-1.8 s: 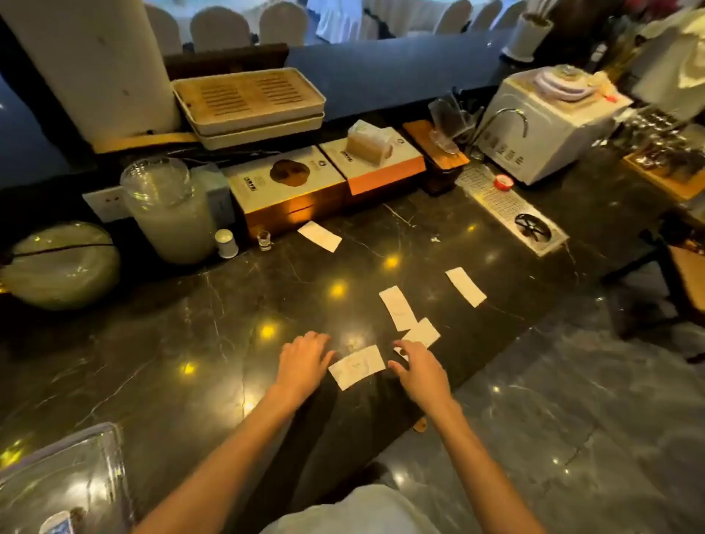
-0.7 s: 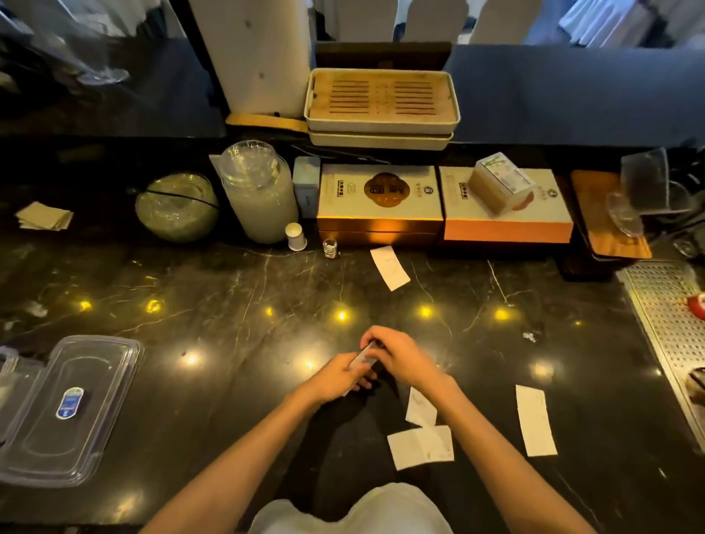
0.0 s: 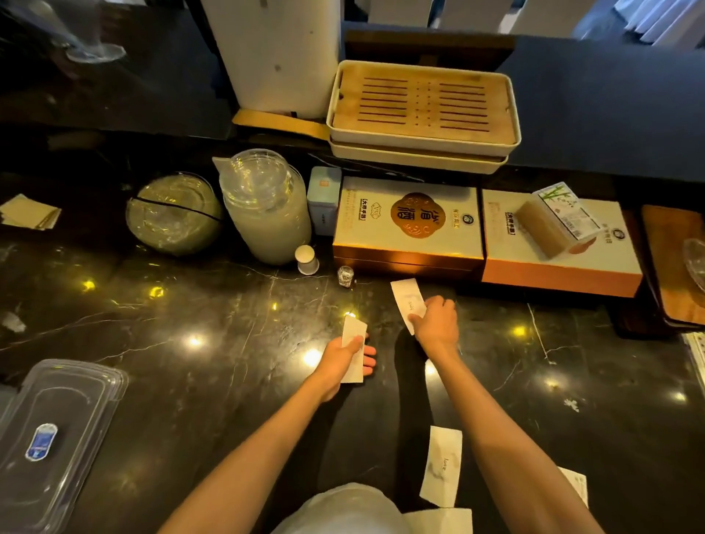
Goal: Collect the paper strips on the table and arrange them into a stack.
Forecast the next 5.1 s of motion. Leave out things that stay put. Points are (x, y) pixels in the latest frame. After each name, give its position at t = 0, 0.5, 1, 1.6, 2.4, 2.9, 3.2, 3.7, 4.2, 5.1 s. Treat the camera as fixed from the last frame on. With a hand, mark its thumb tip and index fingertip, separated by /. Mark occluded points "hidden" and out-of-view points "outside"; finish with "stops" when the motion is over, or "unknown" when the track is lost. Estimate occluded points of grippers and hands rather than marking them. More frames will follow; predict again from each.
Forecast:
white paper strip: (410, 304) (362, 389) hidden hidden hidden hidden hidden hidden hidden hidden
white paper strip: (442, 466) (442, 466) (442, 463) (337, 510) hidden hidden hidden hidden hidden hidden
white paper strip: (438, 523) (438, 523) (438, 523) (438, 523) (451, 528) outside outside hidden hidden hidden
white paper strip: (575, 488) (575, 488) (575, 488) (575, 488) (575, 488) (575, 488) (575, 488) (556, 494) (372, 456) hidden
stack of white paper strips: hidden hidden (357, 456) (322, 531) (380, 520) outside outside (405, 488) (324, 501) outside
left hand: (362, 337)/(368, 342) (368, 379)/(374, 384) (371, 447)/(372, 444) (337, 468)/(368, 519) (392, 497)/(393, 474) (467, 516)/(456, 499) outside (420, 466)/(425, 456) (333, 474)/(337, 461) outside
right hand: (411, 317)/(430, 304) (365, 406)/(373, 406) (436, 481)/(471, 480) (352, 513)/(348, 513) outside/(475, 525) outside (492, 530)/(484, 525) outside (385, 502)/(396, 496) outside

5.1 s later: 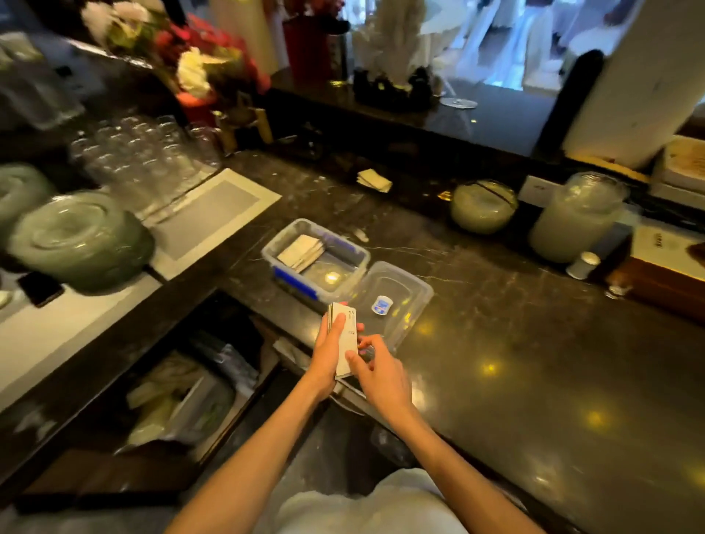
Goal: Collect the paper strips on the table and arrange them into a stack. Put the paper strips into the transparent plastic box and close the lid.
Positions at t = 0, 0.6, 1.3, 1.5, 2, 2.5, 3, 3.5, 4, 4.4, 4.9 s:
stack of white paper strips: (344, 339) (258, 257) (340, 186) (356, 185) (352, 195) (354, 197) (375, 175) (375, 184) (365, 183) (363, 184) (361, 192)
left hand: (343, 318)/(347, 311) (269, 249)/(266, 242) (332, 183)/(341, 165) (349, 183)/(358, 176) (342, 198)/(353, 190) (344, 201)/(354, 192) (366, 171)/(373, 165) (369, 181)/(371, 175) (357, 187)/(364, 172) (355, 188)/(363, 168) (353, 195)/(361, 179)
right hand: (349, 354)/(358, 349) (269, 293)/(261, 280) (353, 193)/(357, 178) (366, 188)/(368, 179) (358, 199)/(361, 188) (360, 201)/(362, 194) (382, 176)/(387, 175) (385, 184)/(391, 187) (370, 194)/(380, 174) (364, 197)/(373, 177) (363, 201)/(372, 186)

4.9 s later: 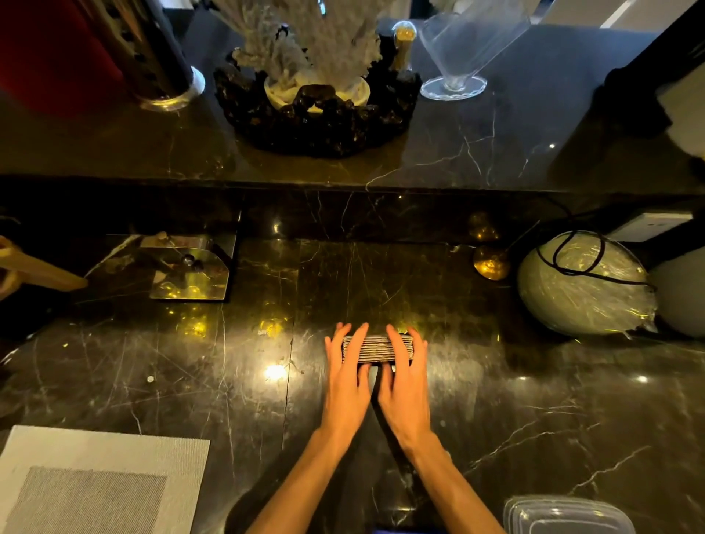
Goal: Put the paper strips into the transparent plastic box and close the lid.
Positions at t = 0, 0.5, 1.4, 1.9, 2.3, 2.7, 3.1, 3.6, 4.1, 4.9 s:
stack of white paper strips: (377, 349) (376, 349) outside outside outside outside outside outside outside outside
left hand: (362, 361)/(364, 325) (364, 359)/(365, 327) outside outside outside outside outside outside outside outside
right hand: (388, 363)/(389, 329) (390, 364)/(390, 335) outside outside outside outside outside outside outside outside

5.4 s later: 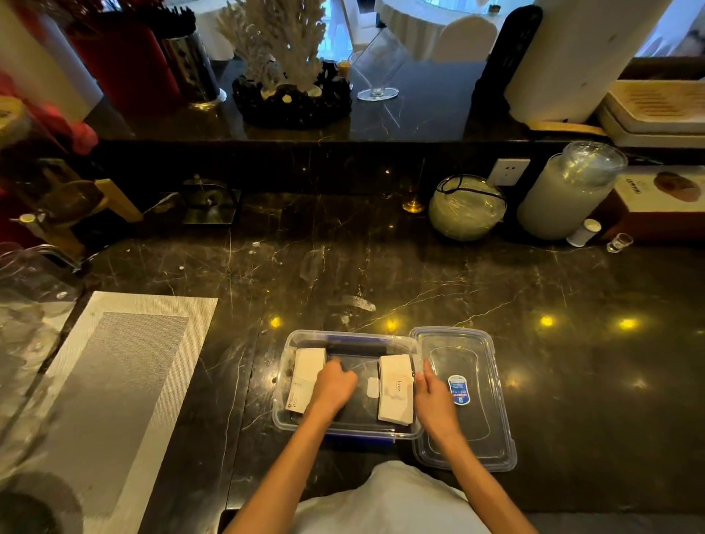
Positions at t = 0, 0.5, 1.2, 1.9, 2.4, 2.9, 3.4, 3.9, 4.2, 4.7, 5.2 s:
clear plastic lid with blue sticker: (459, 392) (459, 392) (459, 392) (457, 393) (456, 394) (455, 286) (346, 357) (356, 373) (356, 372) (354, 374) (353, 377)
left hand: (348, 374)/(348, 364) (393, 383)/(399, 368) (392, 392)/(400, 377) (450, 327)/(451, 324) (466, 343)/(459, 327) (404, 241)/(398, 227) (281, 350)/(272, 344) (290, 367)/(283, 359) (290, 368)/(282, 359) (294, 377)/(285, 354) (296, 378)/(285, 355)
right hand: (418, 375)/(422, 360) (420, 373)/(417, 360) (420, 373)/(419, 359) (496, 463)/(522, 480) (486, 463)/(494, 452) (512, 326)/(543, 306) (403, 354)/(405, 337) (416, 367)/(426, 347) (413, 365)/(423, 347) (412, 366)/(420, 351) (411, 371)/(423, 354)

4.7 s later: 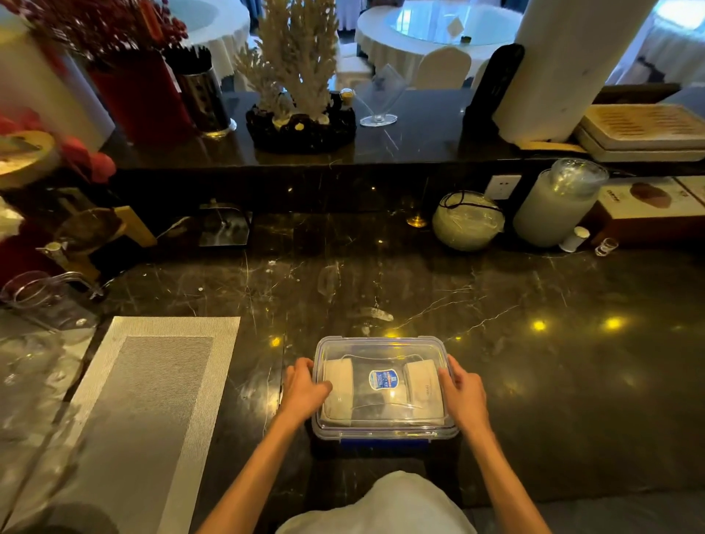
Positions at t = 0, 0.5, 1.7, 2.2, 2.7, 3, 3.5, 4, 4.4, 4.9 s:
clear plastic box with blue latches: (383, 395) (383, 395) (383, 395) (383, 395) (383, 395) (383, 395) (383, 395) (383, 395) (368, 387) (367, 386)
clear plastic lid with blue sticker: (383, 381) (383, 384) (383, 385) (384, 384) (384, 384) (383, 385) (383, 385) (382, 383) (369, 376) (368, 376)
left hand: (328, 387)/(317, 366) (330, 387)/(317, 367) (388, 359)/(372, 337) (388, 353)/(381, 330) (386, 351)/(381, 331) (386, 351)/(381, 330) (385, 350)/(381, 330) (329, 375)/(306, 354) (317, 401)/(306, 376) (330, 412)/(319, 373)
right hand: (440, 368)/(444, 354) (440, 373)/(447, 357) (376, 424)/(387, 386) (375, 426)/(388, 386) (385, 470)/(384, 409) (401, 470)/(390, 411) (397, 442)/(394, 406) (450, 400)/(460, 373) (420, 397)/(437, 370) (399, 409)/(413, 370)

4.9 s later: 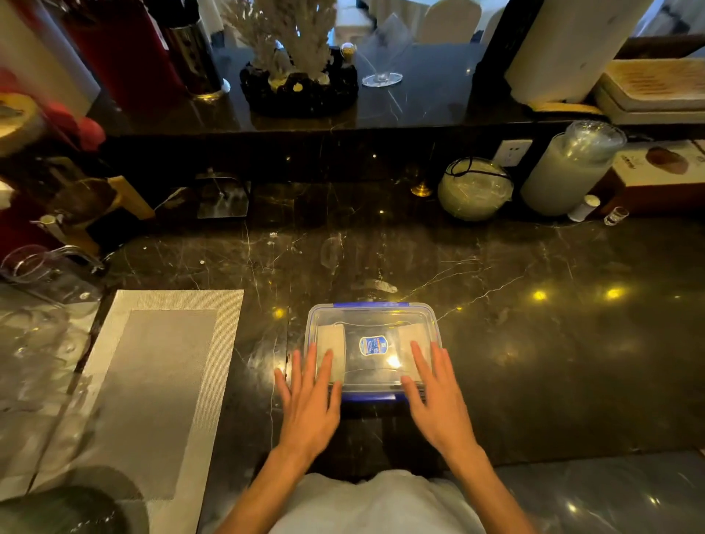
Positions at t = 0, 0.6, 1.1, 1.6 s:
clear plastic box with blue latches: (372, 357) (375, 339) (370, 245) (361, 184)
clear plastic lid with blue sticker: (373, 347) (375, 331) (369, 240) (361, 181)
left hand: (336, 381)/(324, 345) (367, 384)/(350, 345) (362, 275)/(349, 250) (353, 210)/(343, 188)
right hand: (404, 378)/(419, 340) (399, 374)/(403, 337) (391, 273)/(393, 245) (379, 208)/(381, 184)

